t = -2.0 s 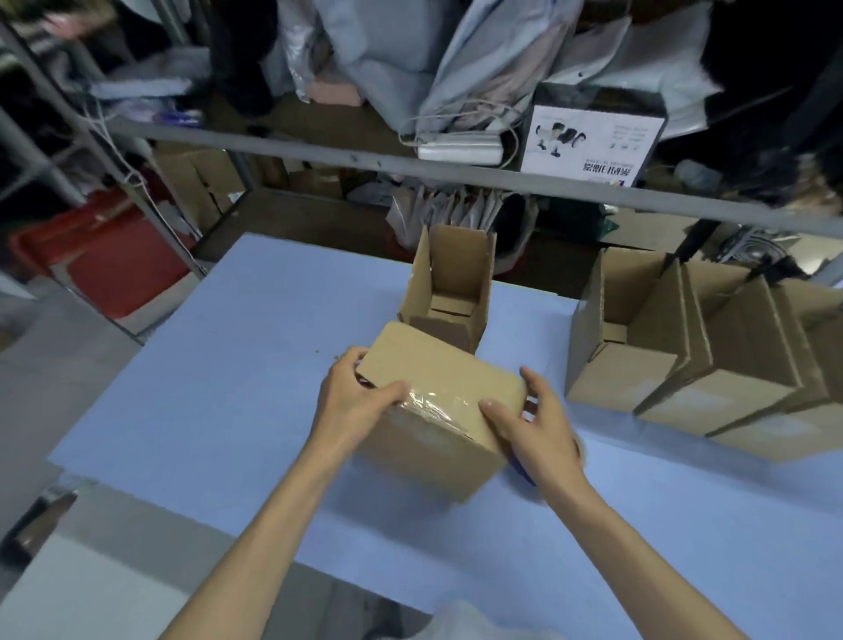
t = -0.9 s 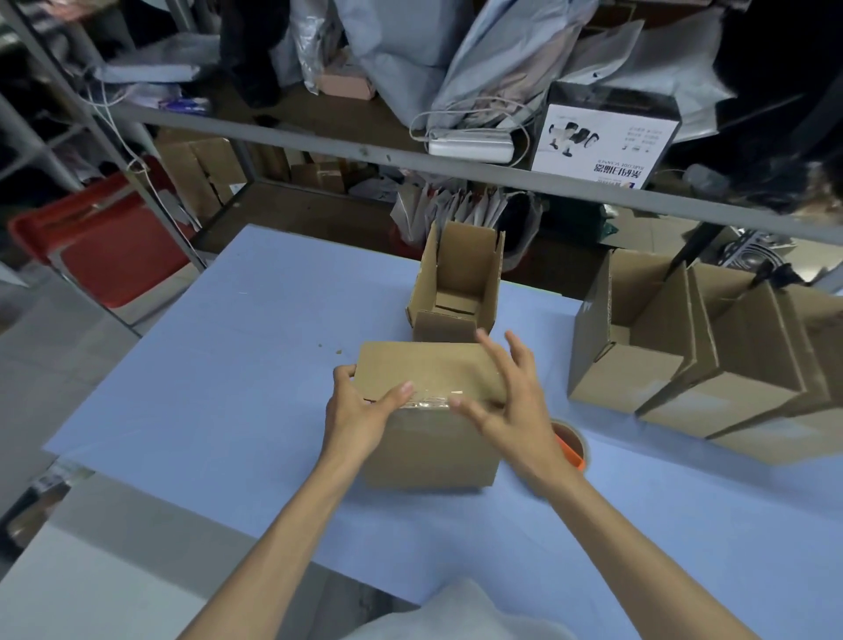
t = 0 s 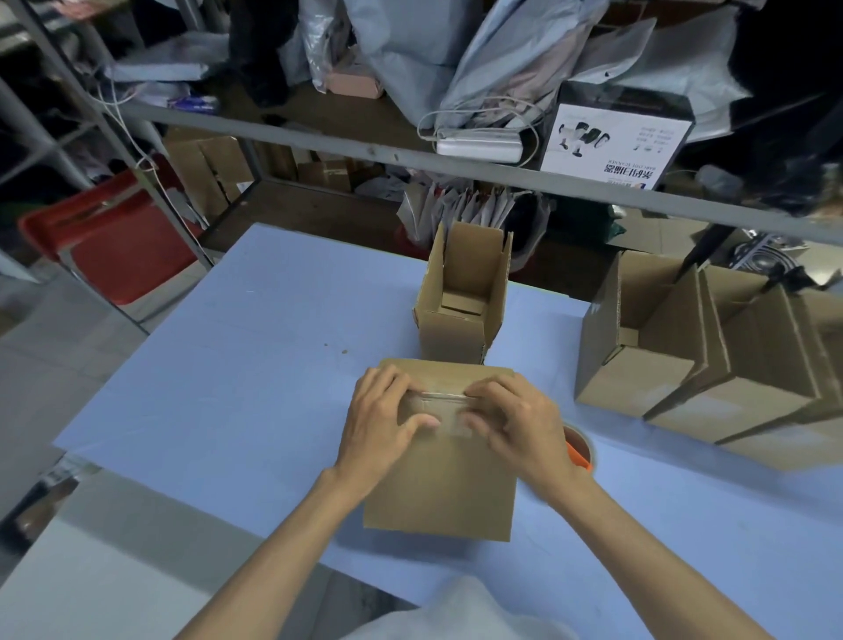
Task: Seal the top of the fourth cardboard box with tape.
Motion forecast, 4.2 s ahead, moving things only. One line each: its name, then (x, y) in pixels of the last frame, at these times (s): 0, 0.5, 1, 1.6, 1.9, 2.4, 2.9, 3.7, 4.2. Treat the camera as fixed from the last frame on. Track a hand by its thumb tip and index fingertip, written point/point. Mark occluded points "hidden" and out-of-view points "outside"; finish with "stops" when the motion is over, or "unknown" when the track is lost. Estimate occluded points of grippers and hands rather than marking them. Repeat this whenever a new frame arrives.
brown cardboard box: (441, 449) (446, 447) (510, 399) (505, 440) (506, 438) (479, 453) (427, 441) (413, 465) (412, 445)
left hand: (440, 418)/(419, 393) (428, 389)/(412, 342) (410, 366)/(426, 355) (445, 442)/(474, 416) (439, 374)/(431, 343) (416, 421)/(390, 429) (393, 473)/(357, 451) (471, 405)/(475, 403) (479, 405)/(485, 388)
right hand: (463, 415)/(473, 395) (464, 444)/(478, 376) (569, 412)/(587, 366) (564, 428)/(561, 404) (570, 444)/(563, 400) (527, 420)/(529, 377) (475, 465)/(474, 421) (468, 419)/(465, 423) (474, 476)/(476, 493)

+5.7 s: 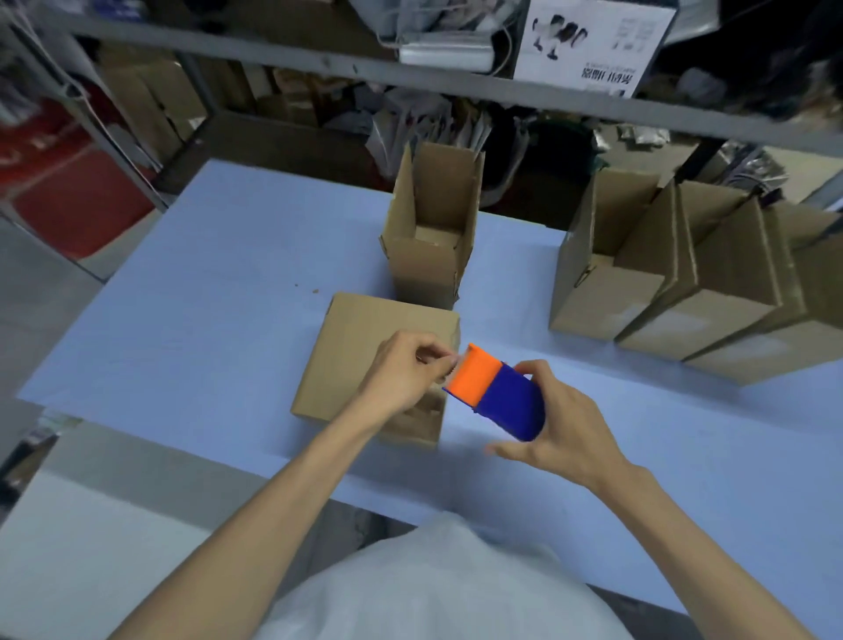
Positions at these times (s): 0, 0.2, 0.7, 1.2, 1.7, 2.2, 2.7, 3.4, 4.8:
orange and blue tape dispenser: (498, 393) (499, 388) (499, 386) (541, 399) (556, 368) (554, 384) (542, 389) (475, 389) (542, 336)
left hand: (449, 360)/(457, 365) (441, 365)/(450, 371) (423, 377)/(443, 382) (411, 363)/(415, 367) (422, 352)/(408, 348) (433, 363)/(416, 362) (429, 372)/(399, 355) (429, 377)/(429, 369) (444, 352)/(465, 338)
right hand: (489, 444)/(511, 378) (501, 425)/(507, 375) (492, 422)/(507, 378) (538, 435)/(546, 395) (550, 400)/(554, 354) (550, 416)/(555, 375) (541, 420)/(545, 382) (473, 411)/(492, 378) (528, 371)/(538, 307)

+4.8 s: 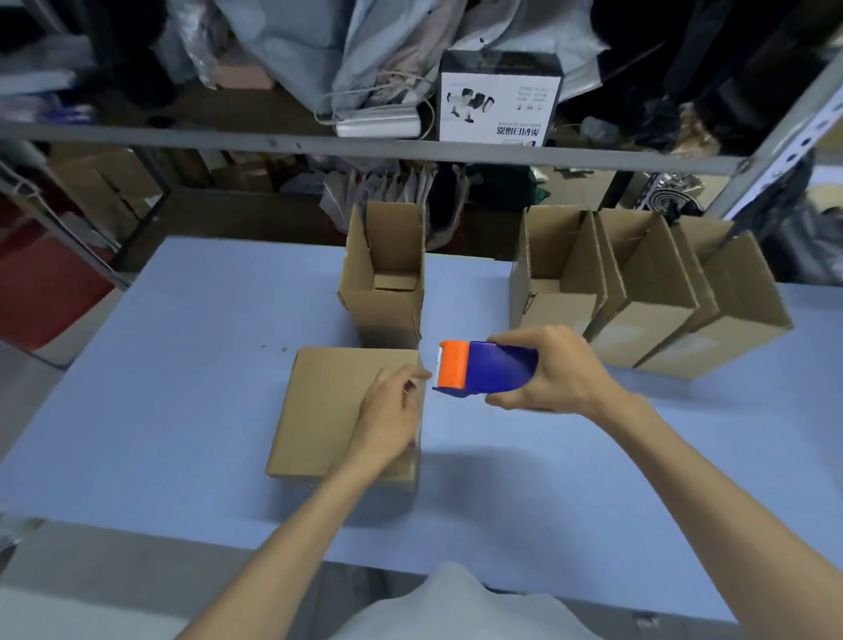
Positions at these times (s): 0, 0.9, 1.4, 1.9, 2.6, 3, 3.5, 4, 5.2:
brown cardboard box: (346, 416) (347, 414) (347, 414) (347, 414) (348, 415) (346, 414) (348, 409) (348, 413) (405, 396)
orange and blue tape dispenser: (486, 368) (480, 363) (460, 373) (488, 377) (481, 384) (465, 389) (454, 394) (484, 382) (508, 383)
left hand: (409, 394)/(427, 377) (429, 356)/(439, 359) (395, 374)/(407, 374) (386, 372)/(386, 376) (399, 376)/(369, 360) (397, 387)/(401, 368) (409, 386)/(412, 383) (421, 380)/(414, 345) (399, 390)/(386, 377)
right hand: (485, 400)/(486, 340) (472, 397)/(476, 334) (460, 410)/(454, 351) (489, 406)/(486, 361) (488, 409)/(484, 371) (470, 410)/(474, 381) (465, 406)/(465, 382) (492, 408)/(478, 363) (402, 386)/(463, 360)

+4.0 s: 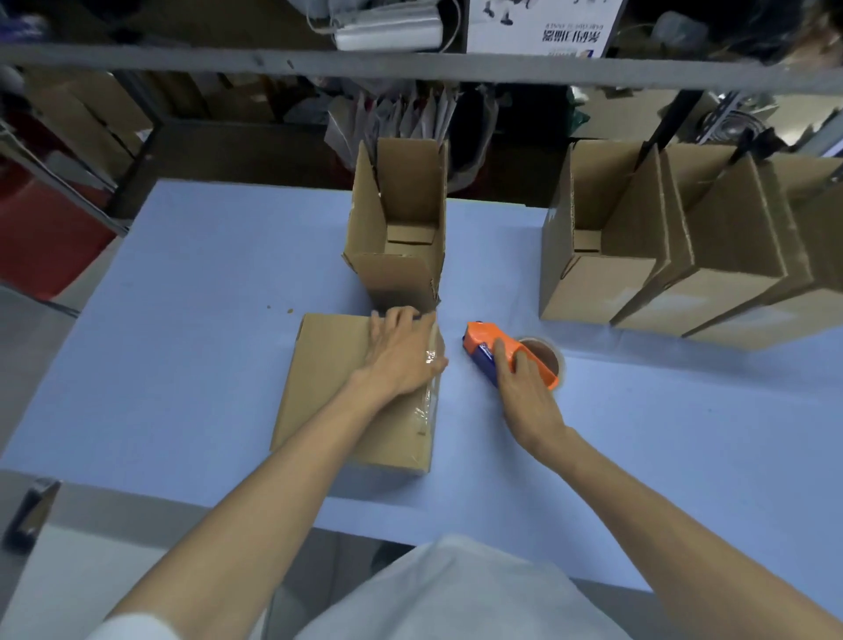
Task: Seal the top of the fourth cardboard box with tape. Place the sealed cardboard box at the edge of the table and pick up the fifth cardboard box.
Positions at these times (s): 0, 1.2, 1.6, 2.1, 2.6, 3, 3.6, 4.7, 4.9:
brown cardboard box: (358, 391) (414, 391) (415, 397) (402, 413) (405, 401) (400, 406) (451, 369) (544, 239) (559, 222)
orange and blue tape dispenser: (510, 356) (531, 368) stops
left hand: (439, 355)/(431, 313) (414, 381)/(399, 363) (405, 373)/(393, 370) (388, 363)/(349, 333) (401, 364)/(393, 367) (396, 377)/(395, 358) (405, 329)/(409, 328) (467, 220)/(461, 197) (490, 208)/(483, 185)
right hand: (517, 385)/(504, 335) (417, 377)/(490, 342) (423, 351)/(497, 337) (405, 389)/(406, 372) (427, 380)/(432, 348) (401, 396)/(413, 338) (520, 316)/(544, 244) (577, 258)/(572, 183) (584, 235)/(590, 175)

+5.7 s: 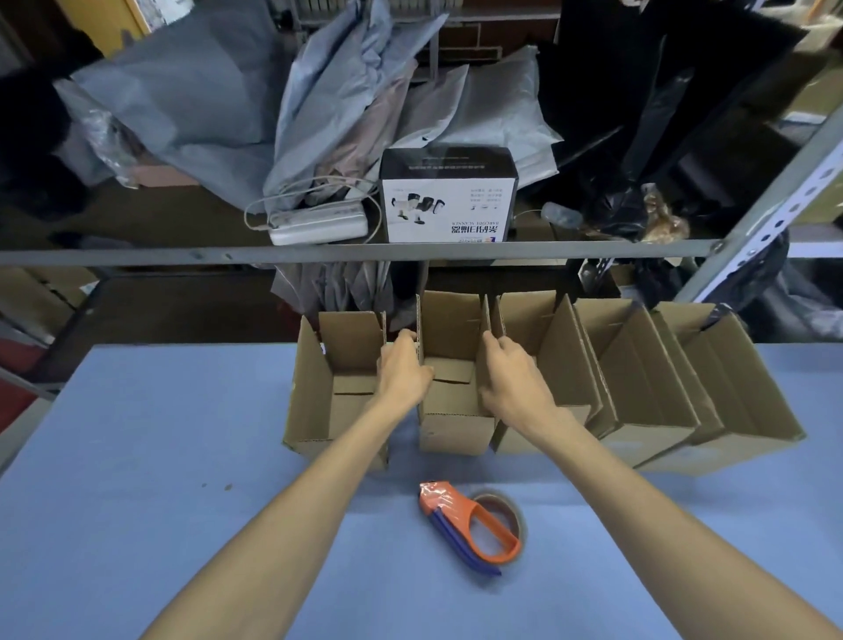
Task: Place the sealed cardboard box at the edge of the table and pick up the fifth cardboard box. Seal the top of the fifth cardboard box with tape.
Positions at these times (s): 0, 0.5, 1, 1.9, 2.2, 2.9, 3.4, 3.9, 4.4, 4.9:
brown cardboard box: (456, 375) (451, 388) (440, 429) stops
brown cardboard box: (337, 387) (337, 387) (332, 405) (302, 530) (330, 582) (317, 627) (316, 615) (295, 598) (284, 610) (284, 610)
orange and blue tape dispenser: (470, 527) (470, 527) (470, 527) (470, 527) (470, 527) (470, 527) (470, 527) (467, 526) (458, 544) (448, 557)
left hand: (425, 369)/(413, 337) (417, 364)/(404, 344) (342, 453)/(349, 460) (257, 503)/(247, 458) (300, 475)/(305, 461) (360, 537)/(380, 536) (374, 543)/(398, 540) (382, 610)/(370, 511) (375, 542)/(392, 522) (389, 524)/(390, 533)
right hand: (494, 383)/(489, 328) (485, 379)/(486, 346) (438, 434)/(430, 397) (293, 458)/(304, 469) (341, 473)/(361, 414) (373, 555)/(392, 559) (393, 613)/(401, 629) (457, 557)/(476, 518) (478, 572)/(479, 559) (468, 588)/(471, 547)

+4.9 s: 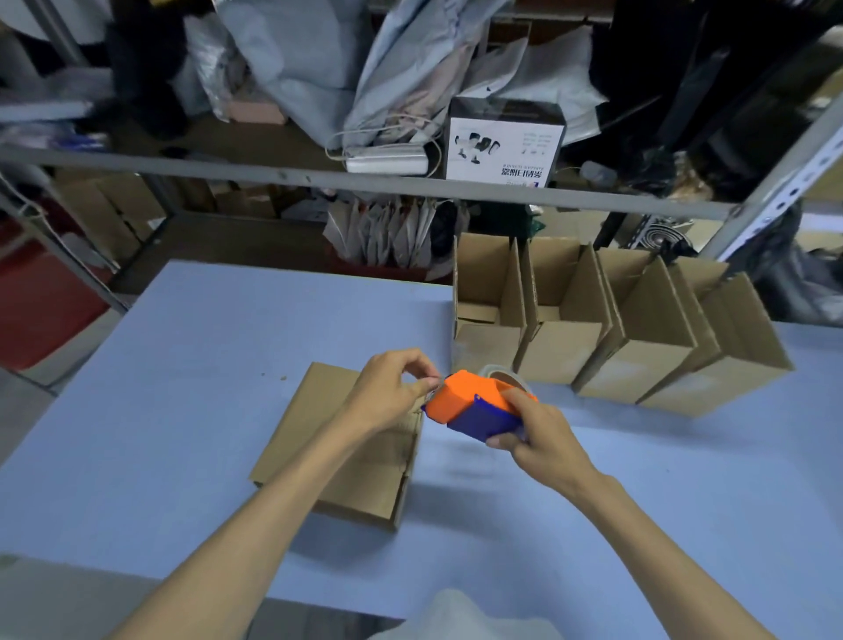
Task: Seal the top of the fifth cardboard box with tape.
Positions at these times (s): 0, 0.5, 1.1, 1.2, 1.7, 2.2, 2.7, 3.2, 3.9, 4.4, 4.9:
orange and blue tape dispenser: (479, 404) (458, 417) (491, 439) (495, 440) (496, 438) (490, 441) (475, 442) (465, 435) (470, 416) (466, 415) (486, 440)
left hand: (434, 378)/(436, 380) (407, 402)/(412, 402) (375, 406)/(379, 412) (389, 403)/(386, 409) (396, 409)/(381, 389) (402, 421)/(362, 401) (411, 435)/(414, 423) (410, 425)/(425, 421) (425, 396)/(438, 405) (416, 400)/(416, 404) (387, 413)/(378, 416)
right hand: (490, 438)/(496, 407) (458, 450)/(473, 413) (495, 470)/(505, 437) (493, 472)/(506, 433) (491, 463)/(502, 430) (487, 466)/(497, 430) (468, 466)/(482, 428) (472, 452)/(488, 430) (459, 455)/(469, 394) (455, 454)/(466, 396) (487, 472)/(495, 439)

